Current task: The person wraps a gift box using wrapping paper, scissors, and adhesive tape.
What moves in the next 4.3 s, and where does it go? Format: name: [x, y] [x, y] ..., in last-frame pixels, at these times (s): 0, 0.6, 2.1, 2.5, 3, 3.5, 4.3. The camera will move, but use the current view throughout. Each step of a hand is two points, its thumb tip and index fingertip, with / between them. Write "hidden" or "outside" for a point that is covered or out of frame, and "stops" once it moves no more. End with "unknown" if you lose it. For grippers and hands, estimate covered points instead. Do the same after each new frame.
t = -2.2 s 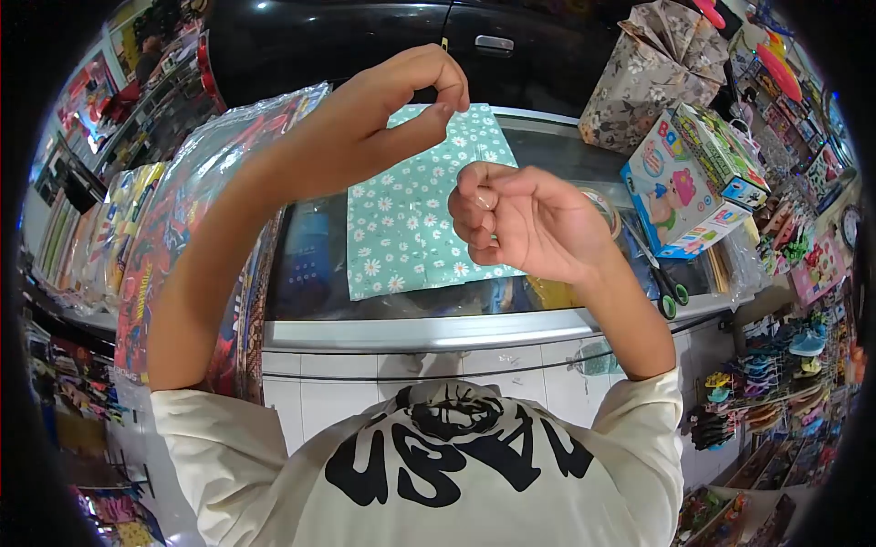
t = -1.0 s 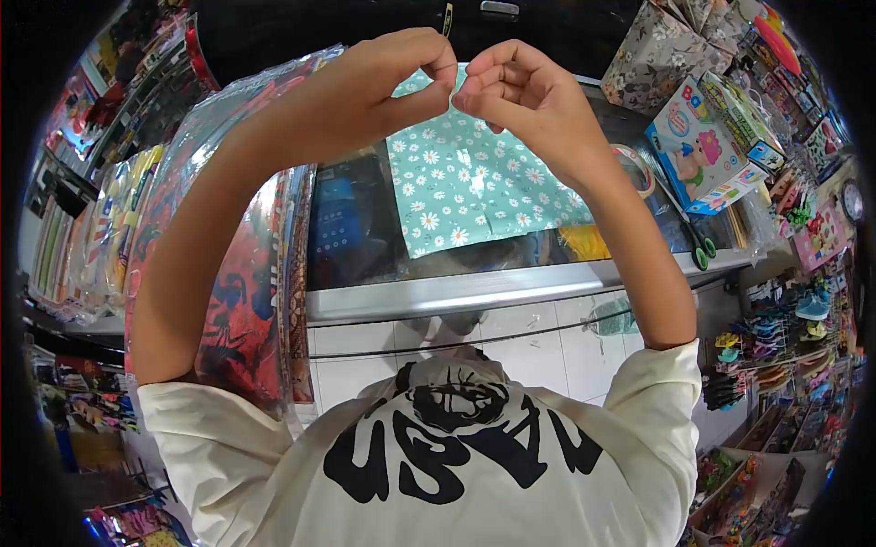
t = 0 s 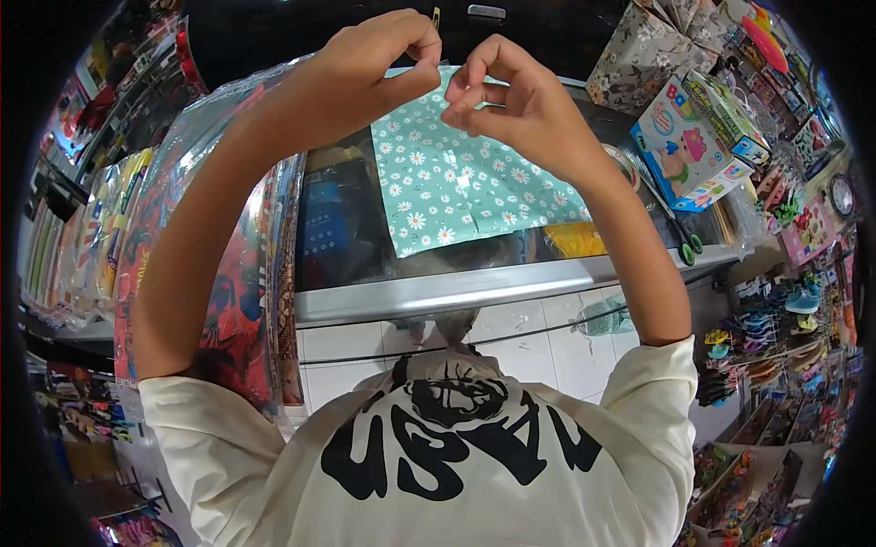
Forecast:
strip of clear tape: [443, 85] [440, 108] [436, 118] stops
left hand: [424, 73]/[419, 63] [402, 88]/[401, 74] [447, 239]/[455, 191] [443, 240]/[452, 193] stops
right hand: [451, 117]/[456, 84] [457, 131]/[433, 93] [444, 135]/[429, 107] stops

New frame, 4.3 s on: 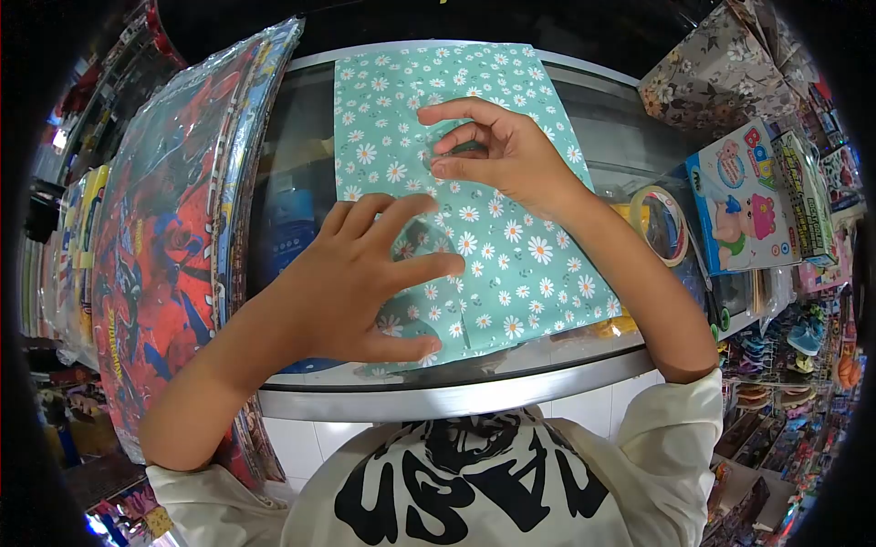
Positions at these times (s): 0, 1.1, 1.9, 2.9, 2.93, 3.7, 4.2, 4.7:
green and black scissors: [710, 290] [710, 290] [710, 290] [710, 290] [710, 290] [713, 295] [707, 295] [737, 330]
strip of clear tape: [428, 144] [426, 141] [426, 171] [441, 163] [443, 164] [442, 156] [440, 162] [445, 177]
left hand: [420, 341]/[440, 272] [423, 343]/[446, 270] [410, 360]/[434, 313] [441, 184]/[428, 162] [440, 182]/[427, 163] [445, 168]/[434, 160] [435, 162]/[432, 157] [442, 182]/[437, 179]
right hand: [434, 171]/[418, 123] [436, 175]/[416, 122] [432, 192]/[423, 158] [459, 169]/[434, 157] [458, 170]/[433, 158] [719, 310]/[721, 288] [712, 336]/[727, 300] [745, 397]/[755, 341]

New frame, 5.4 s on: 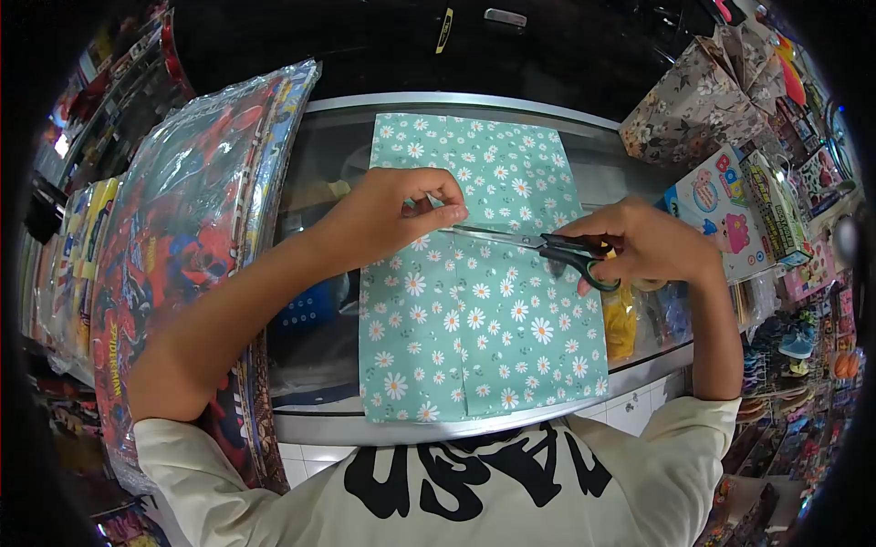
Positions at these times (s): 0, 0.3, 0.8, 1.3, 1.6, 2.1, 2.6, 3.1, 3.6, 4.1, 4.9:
green and black scissors: [542, 245] [547, 239] [559, 230] [578, 233] stops
strip of clear tape: [461, 219] [459, 214] [454, 193] [448, 190] [447, 189] [457, 193] [458, 185] [449, 185] stops
left hand: [465, 217]/[460, 213] [465, 213]/[458, 208] [454, 185]/[448, 185] [450, 180]/[444, 185] [451, 178]/[445, 181] [453, 202]/[445, 203] [463, 207]/[449, 206] [460, 210]/[447, 207] [454, 198]/[428, 182] [448, 199]/[442, 188] [425, 176]/[424, 161]
right hand: [598, 276]/[556, 239] [602, 267]/[557, 232] [613, 274]/[579, 229] [479, 277]/[463, 245] [475, 259]/[458, 233] [466, 196]/[461, 183] [459, 177]/[453, 184] [452, 180]/[449, 185] [452, 164]/[451, 156] [459, 167]/[450, 162] [452, 198]/[443, 165]

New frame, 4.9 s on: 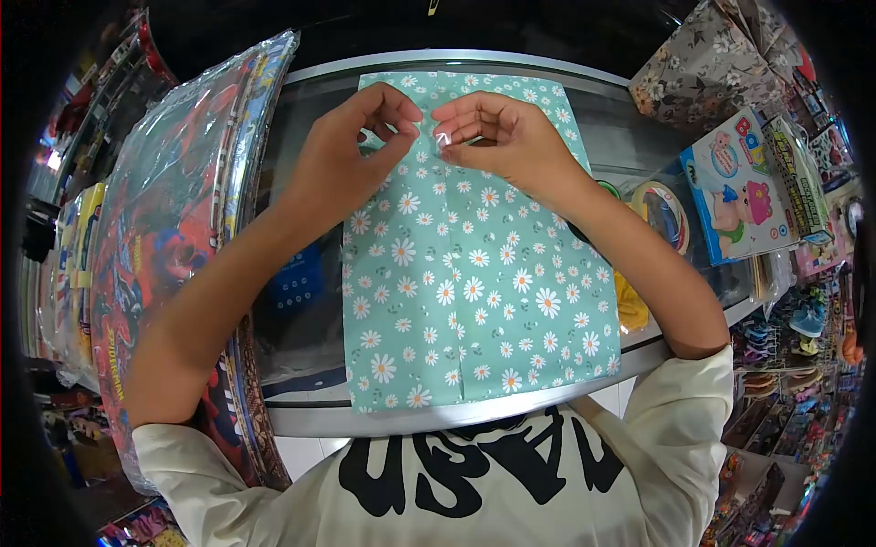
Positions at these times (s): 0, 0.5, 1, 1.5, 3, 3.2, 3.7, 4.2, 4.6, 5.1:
green and black scissors: [593, 198] [593, 198] [593, 198] [593, 198] [593, 198] [593, 198] [593, 198] [685, 188] [707, 233] [703, 246]
left hand: [413, 137]/[410, 120] [413, 144]/[412, 129] [409, 161]/[414, 153] [400, 202]/[439, 174] [397, 205]/[431, 180] [396, 202]/[425, 183] [426, 249]/[424, 188] [417, 227]/[408, 177] [429, 354]/[403, 227] [479, 409]/[432, 298]
right hand: [445, 159]/[433, 124] [447, 168]/[433, 124] [447, 169]/[435, 129] [449, 162]/[434, 125] [489, 151]/[432, 127] [503, 163]/[429, 143] [562, 224]/[541, 173] [671, 216]/[682, 183] [691, 256]/[704, 242] [681, 274]/[685, 247]

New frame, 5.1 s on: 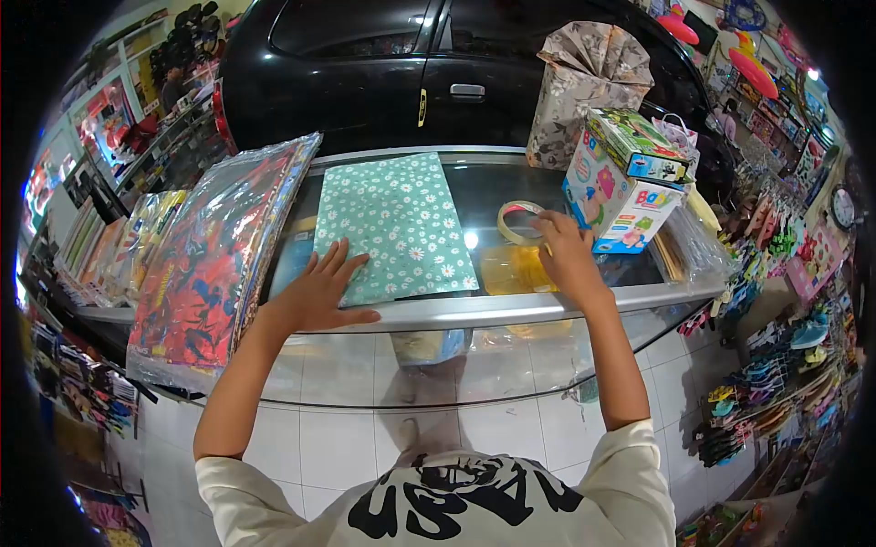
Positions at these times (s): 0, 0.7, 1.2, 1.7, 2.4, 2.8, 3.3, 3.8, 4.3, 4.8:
green daisy wrapping paper: [390, 226] [390, 226] [392, 262] [393, 247] stops
green and black scissors: [572, 236] [575, 253] stops
left hand: [374, 320]/[359, 257] [351, 319]/[322, 246] [319, 350]/[346, 326] [325, 277]/[322, 276] [326, 285]/[310, 249] [330, 274]/[310, 243] [328, 290]/[314, 260] [332, 337]/[340, 311] [326, 288]/[324, 265] [320, 296]/[321, 282]
right hand: [540, 251]/[534, 229] [505, 244]/[510, 219] [473, 348]/[449, 324] [458, 268]/[461, 258] [457, 273]/[466, 225] [459, 271]/[479, 226] [447, 289]/[444, 270] [468, 312]/[456, 279] [453, 276]/[446, 263] [403, 341]/[396, 287]

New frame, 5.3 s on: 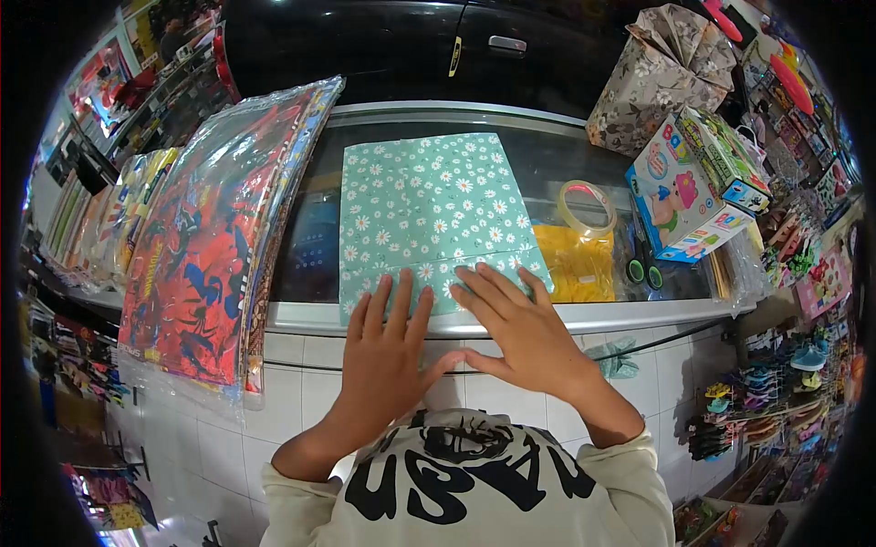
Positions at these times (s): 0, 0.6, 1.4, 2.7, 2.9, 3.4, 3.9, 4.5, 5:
green daisy wrapping paper: [433, 224] [429, 215] [432, 201] [425, 201] [429, 202] [443, 208] [464, 215] [454, 213] [445, 227]
left hand: [459, 358]/[421, 293] [452, 375]/[446, 280] [459, 359]/[432, 258] [438, 361]/[408, 252] [433, 333]/[398, 244] [475, 293]/[482, 230] [482, 292]/[492, 237] [468, 309]/[478, 281] [452, 353]/[469, 333]
right hand: [461, 358]/[460, 288] [460, 346]/[469, 272] [544, 274]/[551, 267] [452, 336]/[473, 251] [532, 281]/[544, 239] [538, 303]/[537, 288] [533, 301]/[532, 293] [534, 320]/[535, 306] [532, 334]/[535, 317]

